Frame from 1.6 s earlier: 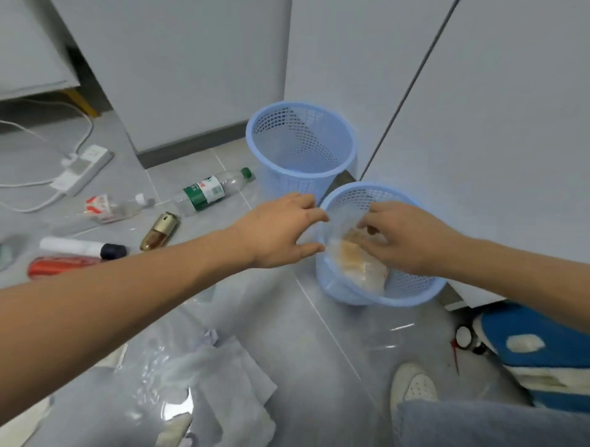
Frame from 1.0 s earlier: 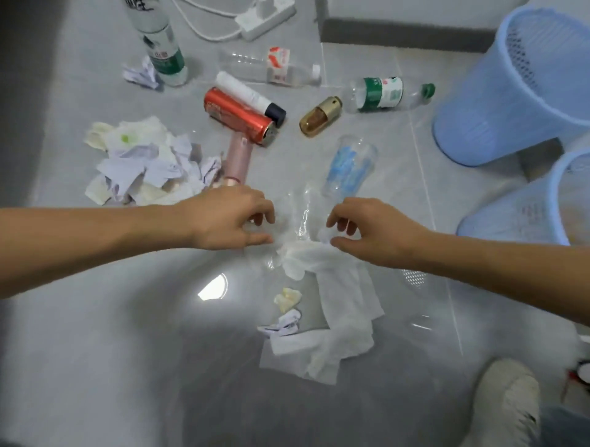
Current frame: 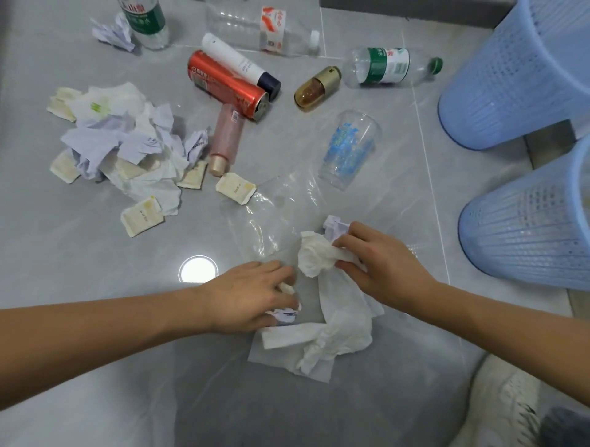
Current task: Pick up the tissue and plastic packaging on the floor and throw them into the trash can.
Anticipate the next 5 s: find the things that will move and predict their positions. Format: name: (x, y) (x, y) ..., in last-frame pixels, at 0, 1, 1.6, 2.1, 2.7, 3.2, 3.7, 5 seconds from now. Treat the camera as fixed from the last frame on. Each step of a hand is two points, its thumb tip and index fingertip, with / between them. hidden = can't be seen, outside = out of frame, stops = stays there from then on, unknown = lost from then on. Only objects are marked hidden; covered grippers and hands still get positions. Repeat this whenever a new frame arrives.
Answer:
crumpled white tissue: (323, 258) (433, 131) outside (579, 220) (579, 220) (579, 220) (579, 220) hidden
crumpled lavender paper: (283, 314) (453, 107) outside outside hidden hidden hidden hidden
white tissue sheet: (309, 350) (309, 350) (309, 350) (309, 350) (330, 296) (336, 307) (320, 302) outside
left hand: (284, 321)/(300, 304) (437, 131)/(433, 115) outside (498, 266)/(465, 236) (329, 363)/(308, 317) (298, 352)/(305, 340) (272, 312)/(284, 303) outside
right hand: (338, 265)/(339, 251) (480, 135)/(484, 132) outside outside (350, 336)/(334, 304) (369, 321)/(358, 316) (378, 296)/(367, 277) outside

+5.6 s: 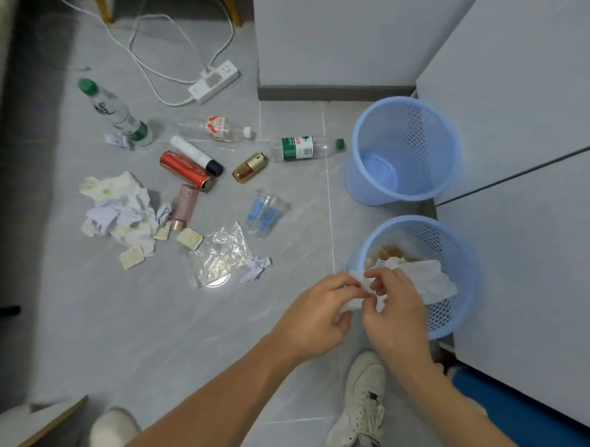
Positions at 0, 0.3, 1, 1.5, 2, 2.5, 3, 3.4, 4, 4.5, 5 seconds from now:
white tissue sheet: (415, 281) (408, 280) (425, 268) stops
clear plastic packaging: (218, 254) (218, 254) (218, 254) (218, 254) (226, 260) (319, 270) (423, 257) (421, 252) hidden hidden hidden
crumpled lavender paper: (256, 267) (256, 267) (256, 267) (251, 269) (268, 273) (362, 291) (435, 290) hidden hidden hidden hidden
left hand: (346, 311)/(373, 289) (350, 307)/(373, 291) (278, 295)/(285, 280) (214, 268)/(205, 249) (215, 274)/(217, 274) (295, 273)/(309, 270) (413, 284)/(408, 264) (360, 269)/(361, 251) (60, 290)/(60, 277) (140, 257)/(131, 249) (139, 258)/(132, 253)
right hand: (372, 300)/(366, 279) (359, 303)/(359, 296) (354, 278)/(344, 253) (240, 277)/(243, 258) (261, 275)/(260, 264) (355, 295)/(362, 281) (437, 297)/(451, 270) (381, 283)/(381, 262) (147, 271)/(151, 255) (184, 253)/(178, 236) (194, 244)/(191, 241)

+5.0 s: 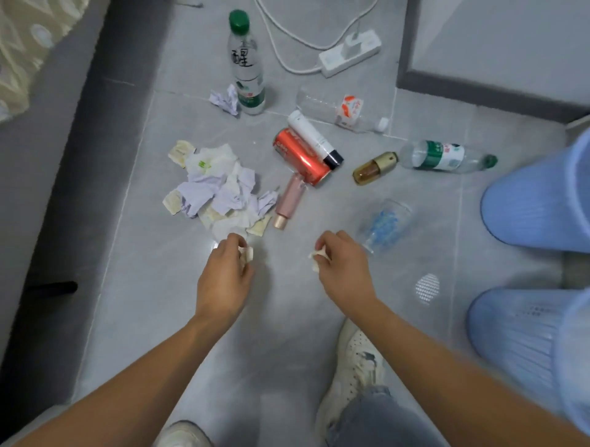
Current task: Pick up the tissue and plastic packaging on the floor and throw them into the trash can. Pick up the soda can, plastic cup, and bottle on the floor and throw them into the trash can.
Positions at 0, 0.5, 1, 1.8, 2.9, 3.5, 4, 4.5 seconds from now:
small cream sachet: (246, 254) outside hidden hidden hidden hidden hidden hidden
small cream sachet: (318, 257) outside hidden hidden hidden hidden hidden hidden
red soda can: (301, 157) (301, 157) (301, 157) (306, 151) (451, 110) outside outside outside
clear plastic cup with blue print: (384, 226) (384, 226) (384, 226) (390, 228) (470, 166) outside (576, 218) (568, 231)
left hand: (247, 261)/(244, 254) outside outside (321, 153)/(332, 137) (470, 122)/(465, 81) outside (575, 192)/outside (575, 144)/(574, 121)
right hand: (318, 257)/(319, 253) outside outside (389, 201)/(419, 194) (487, 139)/(530, 125) outside (573, 228)/outside outside

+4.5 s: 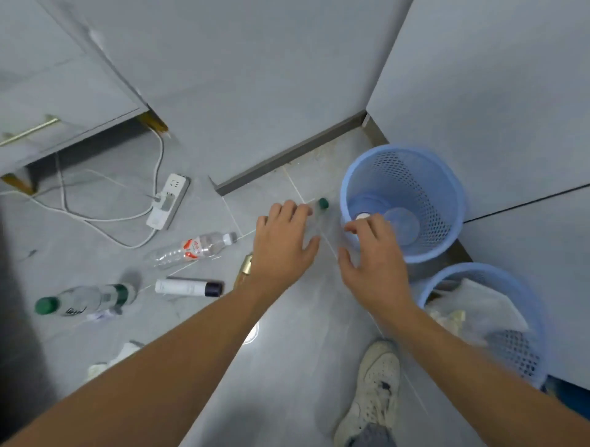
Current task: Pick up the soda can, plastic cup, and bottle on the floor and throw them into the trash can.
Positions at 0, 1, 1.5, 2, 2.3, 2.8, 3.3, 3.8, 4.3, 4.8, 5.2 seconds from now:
pink cosmetic bottle: hidden (199, 331) (296, 223) (389, 186) (375, 194) (349, 208) hidden hidden hidden hidden hidden
amber bottle with gold cap: (244, 270) (240, 267) (344, 216) (407, 197) (393, 205) (376, 210) (376, 210) hidden hidden hidden hidden
white bottle with dark cap: (188, 288) (188, 288) (188, 288) (188, 288) (188, 288) (188, 288) (188, 289) (197, 286) (274, 208) (393, 179) (383, 191)
water bottle with green and white label: (315, 210) (315, 210) (315, 210) (315, 210) (315, 210) (315, 210) (294, 221) (288, 226) (323, 226) (438, 184) (406, 187)
left hand: (318, 235)/(308, 217) (213, 335)/(198, 339) (310, 234)/(293, 226) (376, 203)/(368, 198) (373, 207)/(366, 203) (280, 230)/(271, 230) (196, 301)/(196, 278) (210, 286)/(210, 273) (289, 216)/(272, 202) (412, 185)/(400, 170) (393, 193)/(393, 189)
right hand: (344, 249)/(348, 232) (234, 278)/(248, 273) (340, 228)/(352, 223) (414, 199)/(421, 200) (398, 203)/(405, 204) (291, 213)/(292, 208) (272, 223)/(299, 222) (272, 221)/(296, 213) (307, 221)/(334, 195) (433, 177)/(460, 164) (417, 189)/(431, 173)

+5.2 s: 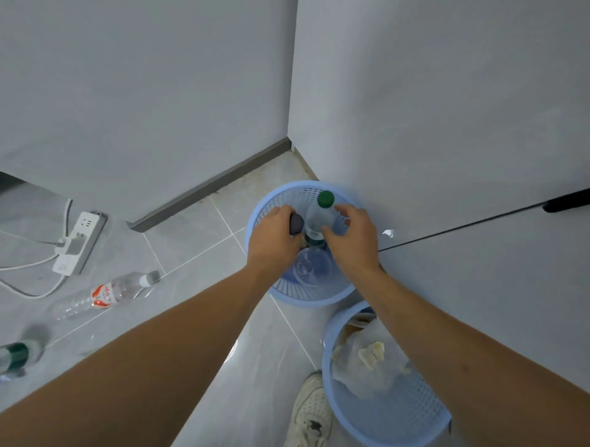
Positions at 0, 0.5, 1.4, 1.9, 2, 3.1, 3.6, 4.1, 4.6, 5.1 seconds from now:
white bottle with dark cap: (295, 226) (271, 217) stops
water bottle with green and white label: (320, 219) (301, 208) stops
green-capped bottle with black lettering: (17, 356) (17, 356) (17, 356) outside (4, 338) (276, 258) (294, 246) (285, 237) (264, 240) (264, 240)
clear bottle with red label: (103, 295) (103, 295) (108, 295) (82, 299) (82, 304) (333, 231) (329, 233) (331, 235) (323, 212) (323, 212)
left hand: (295, 231)/(296, 228) (249, 228)/(250, 212) outside outside outside (282, 263)/(274, 252) (307, 219)/(293, 213) (287, 233)/(274, 226) (233, 247)/(214, 234) outside
right hand: (321, 226)/(334, 208) (266, 235)/(274, 223) (123, 308)/(115, 283) (96, 316)/(99, 301) (70, 316)/(76, 303) (341, 236)/(347, 228) (333, 233)/(340, 228) (332, 237)/(343, 233) (302, 257)/(311, 255) (56, 363)/(71, 341)

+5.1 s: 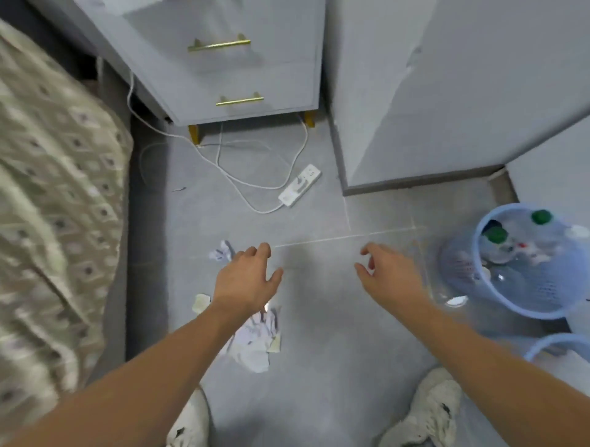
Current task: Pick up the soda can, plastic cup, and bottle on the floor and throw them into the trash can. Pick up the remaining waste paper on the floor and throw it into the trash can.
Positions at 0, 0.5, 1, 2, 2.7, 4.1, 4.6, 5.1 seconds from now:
crumpled lavender paper: (222, 252) (222, 252) (227, 266) (550, 278) (566, 276) hidden hidden hidden
stained cream sachet: (201, 303) (201, 303) (270, 294) (517, 261) (535, 276) hidden hidden hidden
folded lavender paper scrap: (220, 339) (220, 339) (220, 339) hidden hidden (225, 325) (231, 301) (226, 299)
white tissue with green stain: (227, 305) (227, 305) (227, 305) (227, 305) (227, 305) (250, 297) (292, 281) (294, 288)
left hand: (280, 266)/(266, 255) (188, 328)/(177, 317) (207, 315)/(212, 295) (526, 268)/(533, 259) (415, 278)/(410, 266) (223, 337)/(220, 324) (228, 314)/(232, 290) (221, 309)/(221, 294)
right hand: (356, 263)/(362, 253) (236, 301)/(237, 284) (229, 270)/(224, 263) (533, 279)/(540, 265) (448, 288)/(448, 272) (260, 311)/(262, 303) (305, 285)/(302, 283) (301, 288)/(300, 285)

